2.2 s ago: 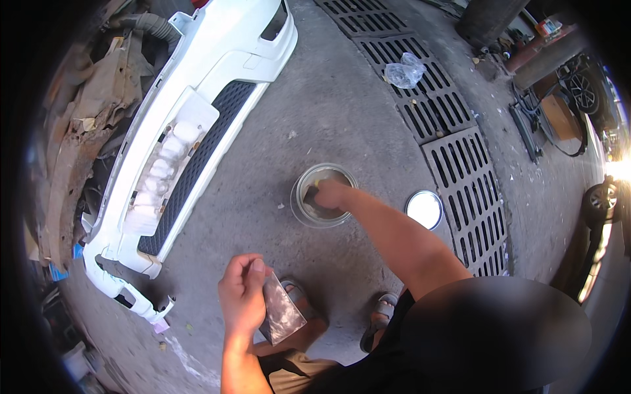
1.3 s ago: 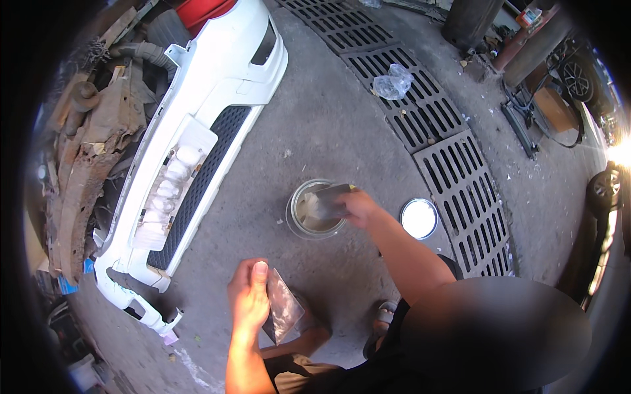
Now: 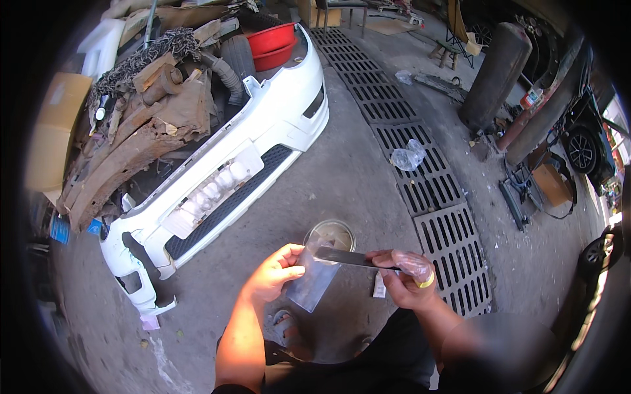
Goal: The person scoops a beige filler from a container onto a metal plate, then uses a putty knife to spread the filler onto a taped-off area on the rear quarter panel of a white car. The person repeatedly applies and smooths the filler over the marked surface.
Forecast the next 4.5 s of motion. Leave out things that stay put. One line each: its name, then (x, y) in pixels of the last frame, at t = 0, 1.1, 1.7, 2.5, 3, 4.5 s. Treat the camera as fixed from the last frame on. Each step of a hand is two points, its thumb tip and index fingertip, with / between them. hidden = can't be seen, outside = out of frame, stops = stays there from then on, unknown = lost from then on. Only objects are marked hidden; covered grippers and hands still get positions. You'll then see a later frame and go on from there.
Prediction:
metal mixing plate with filler: (314, 279) (304, 262) (303, 250) (295, 225) (288, 216) (301, 248)
flat metal scraper blade: (343, 257) (333, 239) (329, 216) (361, 232) (370, 219) (325, 224)
left hand: (303, 273)/(308, 251) (294, 258)/(298, 234) (291, 247)/(296, 221) (284, 230)/(281, 203) (279, 227)/(270, 202) (289, 248)/(294, 221)
right hand: (386, 270)/(390, 250) (370, 261)/(346, 246) (367, 237)/(338, 215) (375, 234)/(374, 192) (380, 217)/(383, 183) (363, 247)/(330, 233)

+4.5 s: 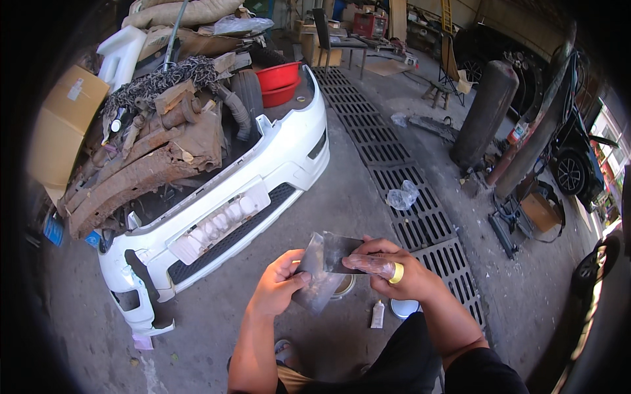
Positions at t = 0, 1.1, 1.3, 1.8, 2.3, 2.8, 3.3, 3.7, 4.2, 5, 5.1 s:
metal mixing plate with filler: (317, 276) (318, 272) (307, 253) (315, 250) (328, 268) (319, 286) (319, 256) (320, 256) (298, 242) (278, 253) (279, 254)
flat metal scraper blade: (342, 254) (351, 258) (363, 259) (364, 281) (359, 258) (355, 271) (374, 238) (359, 237) (356, 243) (349, 282) (355, 283)
left hand: (306, 276)/(310, 252) (308, 268)/(316, 248) (301, 257)/(296, 234) (309, 260)/(306, 236) (326, 275)/(331, 255) (313, 282)/(319, 260) (314, 261)/(310, 240) (315, 267)/(312, 240) (295, 260)/(289, 232) (270, 262)/(264, 239) (271, 263)/(265, 239)
right hand: (373, 274)/(348, 261) (361, 255)/(357, 228) (375, 260)/(374, 230) (375, 276)/(376, 246) (371, 255)/(376, 223) (379, 290)/(360, 262) (388, 267)/(376, 239) (371, 271)/(355, 250) (374, 267)/(359, 244) (355, 299)/(346, 289) (360, 299)/(351, 290)

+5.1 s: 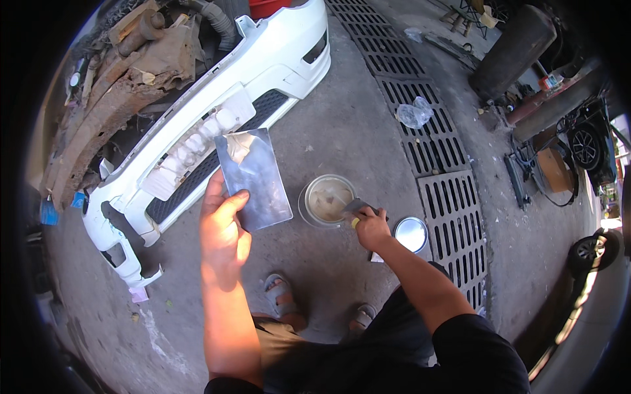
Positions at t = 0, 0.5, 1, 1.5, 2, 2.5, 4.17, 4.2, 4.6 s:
metal mixing plate with filler: (253, 179) (328, 219) (331, 204) (332, 184) (343, 209) (332, 235) (315, 179) (314, 177) (313, 171)
flat metal scraper blade: (357, 209) (384, 198) (426, 197) (368, 219) (419, 184) (378, 213) (369, 192) (377, 191) (367, 217)
left hand: (243, 194)/(235, 160) (310, 225)/(320, 191) (313, 219)/(319, 182) (332, 218)/(332, 176) (320, 223)/(332, 197) (320, 227)/(330, 200) (306, 192)/(293, 165) (304, 190)/(291, 161) (310, 200)/(293, 158)
right hand: (361, 229)/(352, 217) (399, 225)/(398, 174) (422, 213)/(424, 173) (384, 223)/(389, 176) (438, 209)/(456, 150) (410, 247)/(386, 223) (383, 226)/(381, 190) (388, 221)/(392, 185) (383, 221)/(386, 178)

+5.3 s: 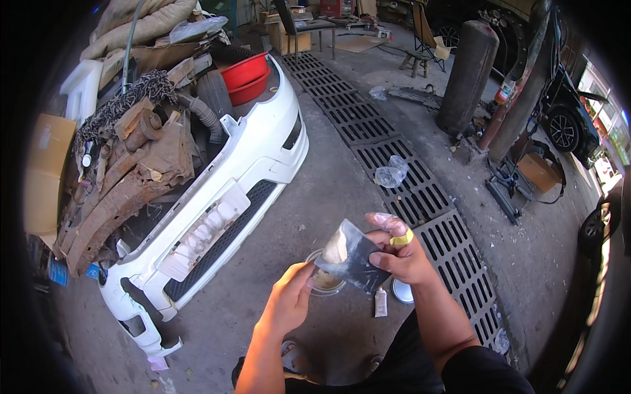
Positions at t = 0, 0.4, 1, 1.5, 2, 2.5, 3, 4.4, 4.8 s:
metal mixing plate with filler: (313, 272) (309, 294) (289, 309) (292, 269) (328, 284) (325, 284) (322, 268) (305, 257) (341, 277)
flat metal scraper blade: (352, 257) (340, 283) (331, 286) (325, 316) (367, 247) (358, 271) (357, 294) (352, 275) (367, 239)
left hand: (310, 281)/(312, 260) (301, 292)/(305, 270) (279, 301)/(316, 289) (288, 279)/(302, 267) (312, 284)/(313, 275) (310, 284)/(312, 275) (313, 275)/(315, 259) (301, 271)/(295, 259) (326, 276)/(329, 266)
right hand: (375, 260)/(372, 216) (370, 302)/(341, 280) (346, 282)/(332, 242) (340, 305)/(327, 265) (382, 266)/(391, 224) (377, 289)/(360, 266) (362, 283)/(364, 249) (363, 287)/(361, 261) (377, 235)/(390, 209)

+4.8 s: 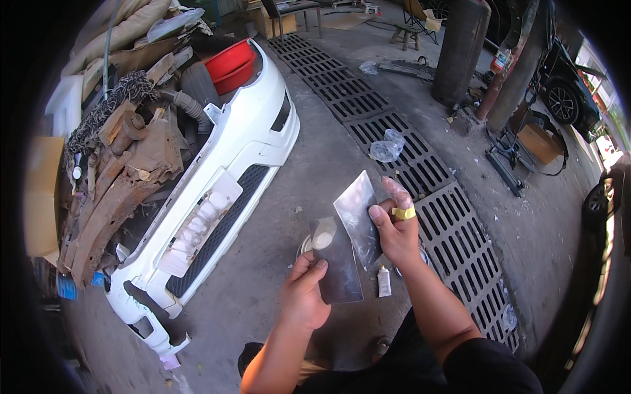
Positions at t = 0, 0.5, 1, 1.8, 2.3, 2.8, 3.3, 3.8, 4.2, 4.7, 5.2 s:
metal mixing plate with filler: (335, 261) (325, 256) (357, 271) (330, 259) (283, 244) (240, 265) (243, 264) (255, 263) (261, 264) (301, 267) (329, 269)
flat metal scraper blade: (361, 219) (360, 279) (345, 222) (320, 223) (260, 213) (210, 236) (216, 234) (233, 228) (241, 227) (283, 236) (321, 244)
round metal can lid: (422, 259) (422, 259) (422, 259) (410, 264) (417, 242) (322, 251) stops
small white hardener tube: (384, 282) (384, 282) (384, 282) (384, 282) (384, 282) (384, 282) (384, 282) (383, 272) (387, 271) (381, 248) (379, 267)
left hand: (319, 260)/(322, 250) (311, 262)/(315, 246) (339, 273)/(344, 252) (315, 264)/(314, 247) (269, 255)/(265, 236) (230, 275)/(223, 260) (229, 274)/(222, 260) (241, 271)/(234, 258) (247, 272)/(242, 257) (291, 271)/(291, 258) (320, 272)/(318, 263)
right hand: (372, 214)/(384, 185) (362, 268)/(359, 233) (365, 237)/(374, 212) (422, 277)/(428, 277) (421, 241)/(433, 228) (333, 281)/(318, 277) (373, 250)/(376, 241) (379, 278)/(392, 264) (384, 278)/(394, 265) (383, 241)/(394, 223) (379, 257)/(382, 239)

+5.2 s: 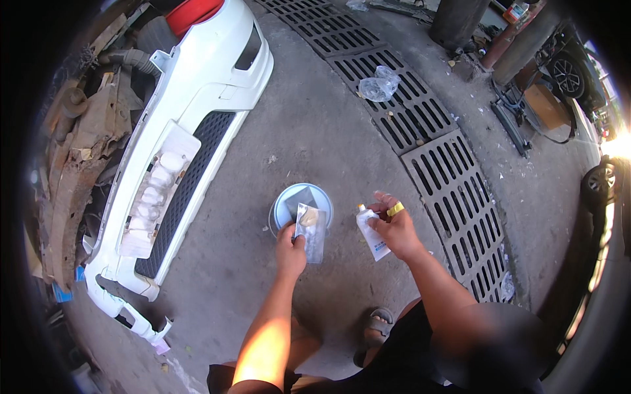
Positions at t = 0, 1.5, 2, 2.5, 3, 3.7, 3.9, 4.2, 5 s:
metal mixing plate with filler: (311, 233) (306, 221) stops
small white hardener tube: (373, 233) (333, 257) (325, 252) (329, 243) (326, 242) (325, 242) (325, 242) (326, 242) (331, 240)
left hand: (300, 237)/(297, 225) (320, 248)/(318, 244) (313, 242)/(308, 240) (319, 235)/(314, 236) stops
right hand: (372, 220)/(377, 195) (329, 244)/(328, 219) (320, 236)/(319, 214) (324, 229)/(321, 207) (321, 228)/(318, 207) (321, 228)/(319, 207) (320, 227)/(319, 208) (321, 227)/(320, 209) (328, 226)/(329, 204)

